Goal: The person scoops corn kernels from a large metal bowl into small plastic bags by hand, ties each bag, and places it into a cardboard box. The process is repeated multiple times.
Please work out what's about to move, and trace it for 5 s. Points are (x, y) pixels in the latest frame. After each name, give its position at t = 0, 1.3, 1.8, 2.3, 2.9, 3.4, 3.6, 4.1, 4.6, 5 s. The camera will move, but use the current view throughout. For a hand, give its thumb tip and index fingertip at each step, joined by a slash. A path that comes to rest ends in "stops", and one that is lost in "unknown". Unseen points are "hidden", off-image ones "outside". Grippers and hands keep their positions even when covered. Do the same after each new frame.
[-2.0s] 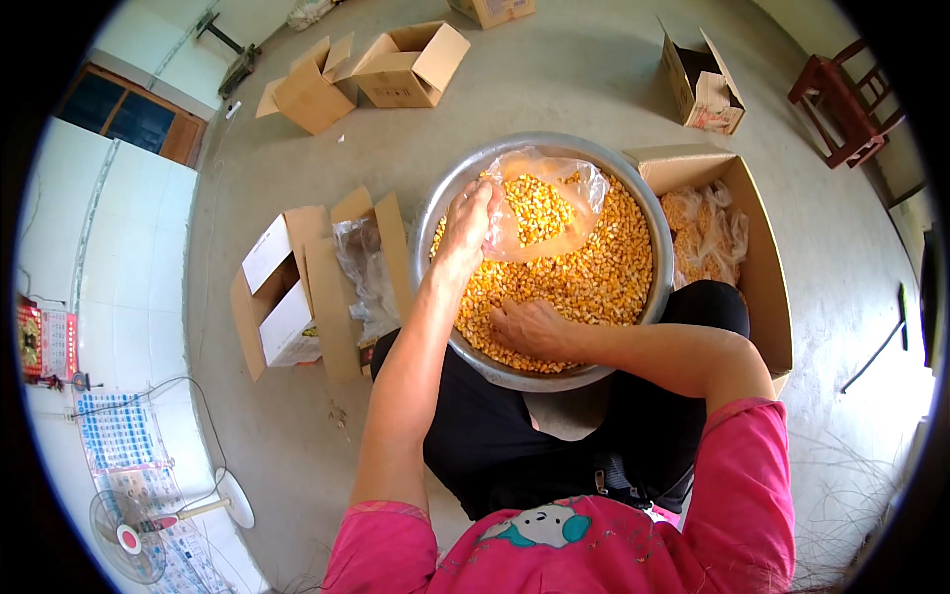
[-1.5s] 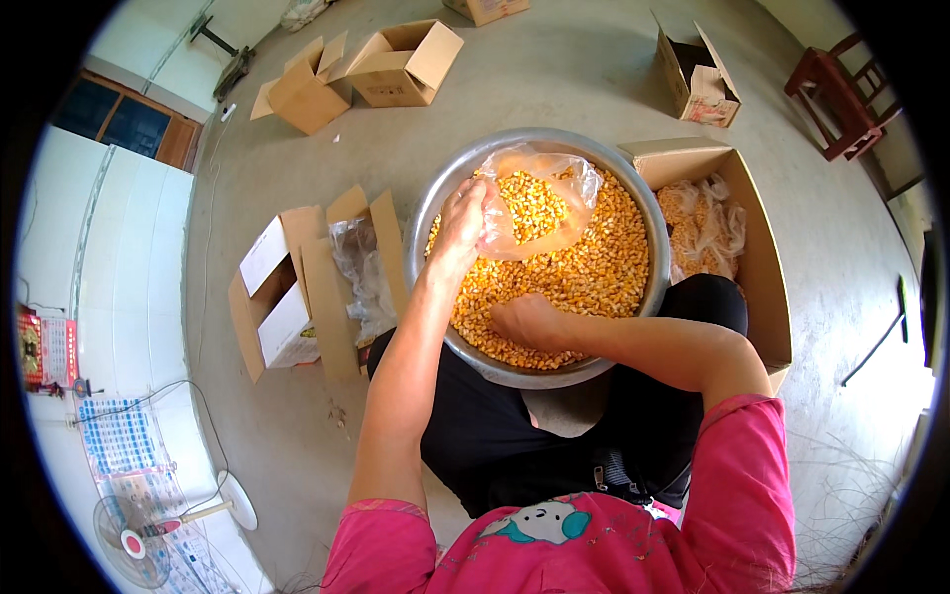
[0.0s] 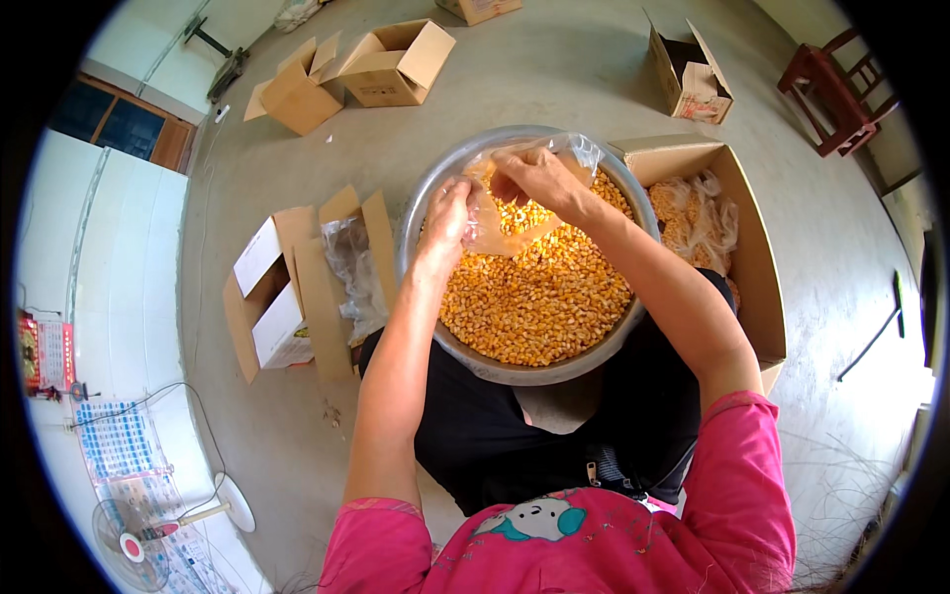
right hand: (496, 166)/(497, 192) (487, 318)/(490, 312) (459, 302)/(465, 303) (503, 164)/(511, 175) (492, 305)/(503, 296) (504, 319)/(512, 311) (503, 321)/(507, 317) (496, 318)/(502, 316) (504, 171)/(509, 190) (493, 165)/(496, 165)

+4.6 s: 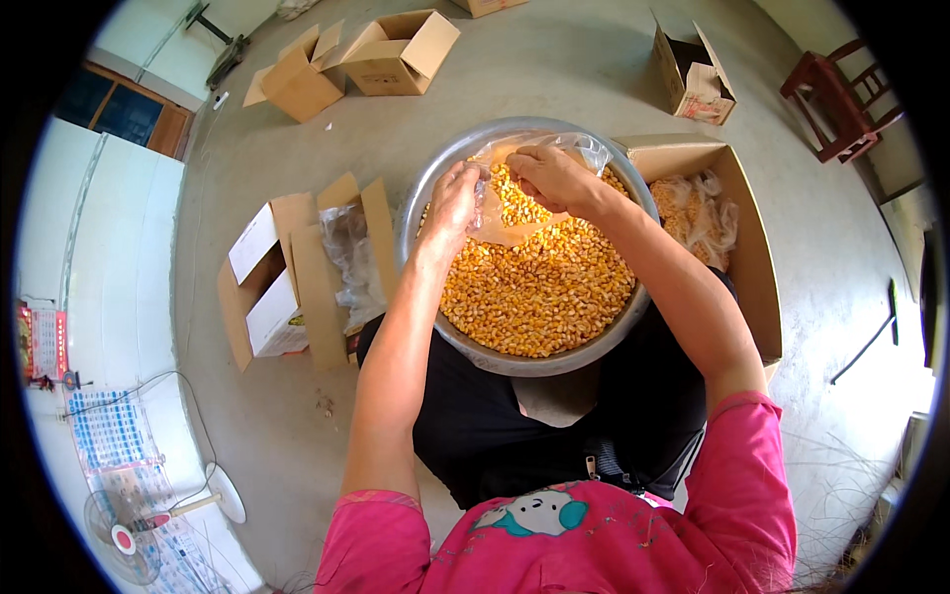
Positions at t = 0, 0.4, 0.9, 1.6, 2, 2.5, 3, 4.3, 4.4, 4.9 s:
clear plastic bag: (517, 203) (517, 200) (518, 183) (509, 194) (502, 175) (491, 191) (480, 174) (490, 247) (493, 250) (474, 228)
left hand: (479, 170)/(486, 179) (474, 169)/(484, 177) (463, 162)/(471, 171) (505, 169)/(510, 183) (521, 212)/(474, 151) (512, 189)/(511, 187) (477, 159)/(491, 163) (500, 177)/(495, 181) (500, 177)/(497, 185) (457, 157)/(472, 170)
right hand: (512, 160)/(515, 179) (500, 154)/(502, 155) (587, 124)/(590, 102) (501, 201)/(503, 195) (510, 162)/(503, 158) (488, 190)/(475, 177) (498, 225)/(501, 174) (473, 238)/(467, 238) (474, 242)/(466, 237) (478, 208)/(483, 221)

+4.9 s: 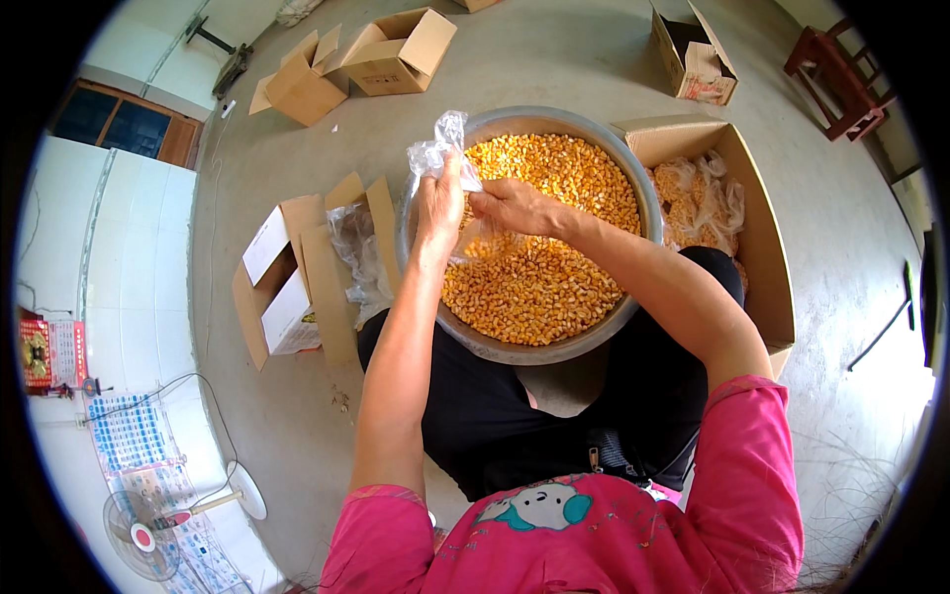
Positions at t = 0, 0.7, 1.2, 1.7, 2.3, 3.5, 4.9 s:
clear plastic bag: (469, 220) (495, 220) (490, 213) (504, 219) (521, 227) (703, 156) hidden
left hand: (447, 151)/(465, 163) (488, 206)/(488, 176) (467, 163)/(468, 178) (487, 190)/(481, 185) (504, 198)/(503, 192) (501, 191)/(495, 189) (521, 196)/(511, 194)
right hand: (471, 199)/(479, 213) (500, 198)/(504, 199) (498, 198)/(502, 196) (507, 186)/(508, 190) (510, 178)/(520, 178) (737, 125)/(728, 137) (692, 338)/(692, 334)

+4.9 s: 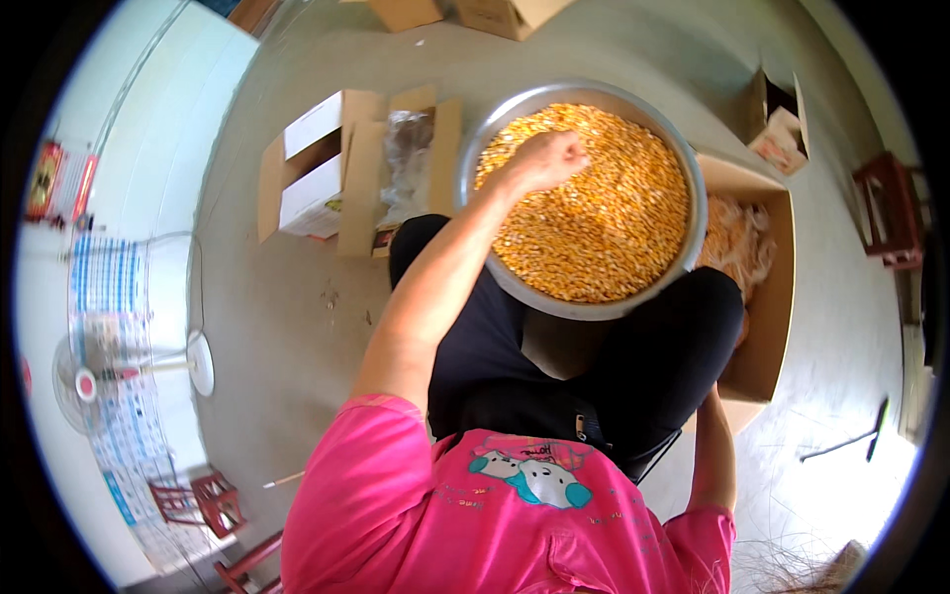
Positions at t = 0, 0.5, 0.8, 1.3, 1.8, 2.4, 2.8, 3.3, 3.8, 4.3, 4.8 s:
clear plastic bag: hidden (381, 179) (381, 179) (407, 167) (392, 164) (392, 151) (478, 104) (594, 148) (587, 146) (581, 188) (625, 183)
left hand: (583, 162)/(574, 158) (367, 146)/(371, 143) (343, 209)/(347, 208) (432, 214)/(427, 216) (376, 193)/(377, 196) (352, 151)/(355, 144) (422, 68)/(445, 73) (537, 90)/(554, 100) (528, 89)/(500, 75) (599, 151)/(581, 118) (646, 215)/(636, 103)
right hand: (680, 357)/(681, 354) (761, 244)/(757, 240) (669, 143)/(666, 143) (607, 188)/(611, 188) (592, 191)/(597, 193) (584, 186)/(589, 187) (588, 149)/(594, 151) (577, 169)/(582, 156) (601, 151)/(603, 148) (580, 170)/(597, 172) (599, 186)/(599, 172)

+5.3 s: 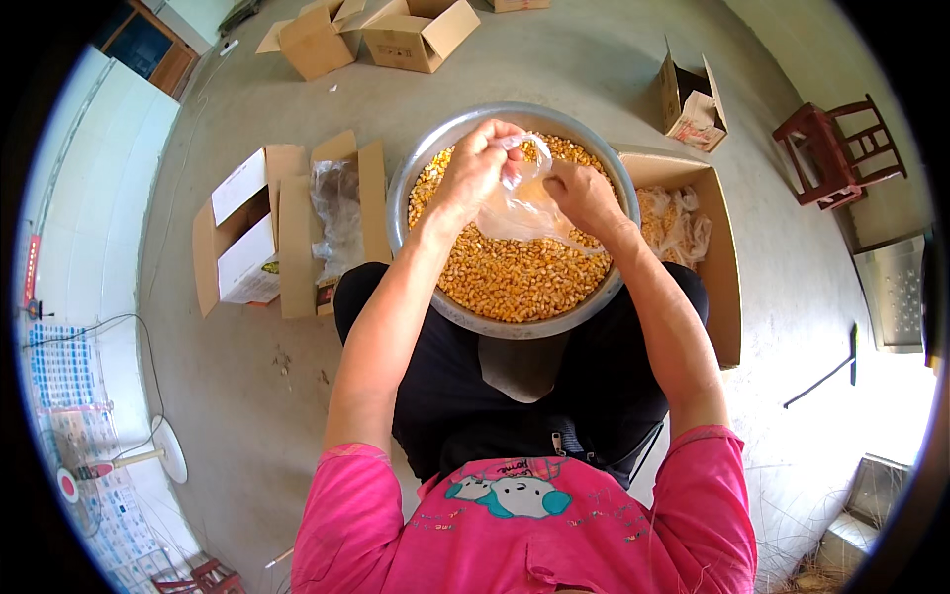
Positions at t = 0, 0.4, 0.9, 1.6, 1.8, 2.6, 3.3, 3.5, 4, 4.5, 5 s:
clear plastic bag: (524, 205) (528, 186) (542, 194) (529, 169) (518, 193) (516, 182) (505, 185) (517, 200) (532, 221) (510, 170) (523, 150)
left hand: (510, 143)/(523, 138) (513, 144)/(506, 140) (504, 164)/(502, 154) (498, 166)/(482, 140) (496, 168)/(471, 137) (479, 137)/(466, 141) (471, 135)/(469, 141) (502, 159)/(491, 155) (529, 187)/(524, 190) (474, 135)/(473, 138) (463, 129)/(475, 139)
right hand: (548, 181)/(554, 182) (576, 153)/(574, 150) (568, 151)/(572, 147) (590, 154)/(589, 145) (564, 167)/(569, 156) (517, 204)/(520, 200) (532, 227)/(543, 226) (542, 205)/(551, 203) (529, 207)/(534, 196) (531, 185)/(534, 169) (538, 249)/(543, 234)

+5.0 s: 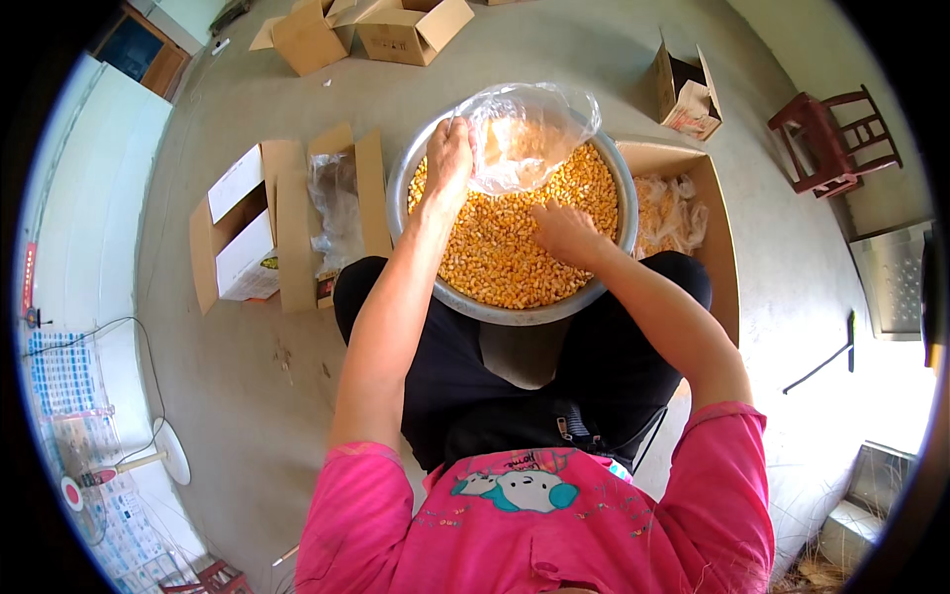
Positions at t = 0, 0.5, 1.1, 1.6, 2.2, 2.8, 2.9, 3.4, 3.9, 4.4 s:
clear plastic bag: (522, 138) (529, 164) (515, 165) (525, 166) (527, 166) (523, 164) (523, 164) (522, 165) (523, 166) (530, 161)
left hand: (462, 118)/(475, 128) (478, 148)/(473, 148) (466, 150)/(464, 153) (486, 153)/(485, 164) (490, 157)/(486, 166) (497, 151)/(493, 158) (498, 150)/(495, 156) (492, 151)/(490, 157) stops
right hand: (538, 236)/(543, 222) (514, 257)/(525, 246) (496, 244)/(503, 244) (519, 161)/(517, 178) (532, 159)/(535, 162) (485, 280)/(496, 265) (483, 283)/(496, 269) (487, 268)/(494, 270) (531, 144)/(525, 155) (535, 155)/(535, 157)

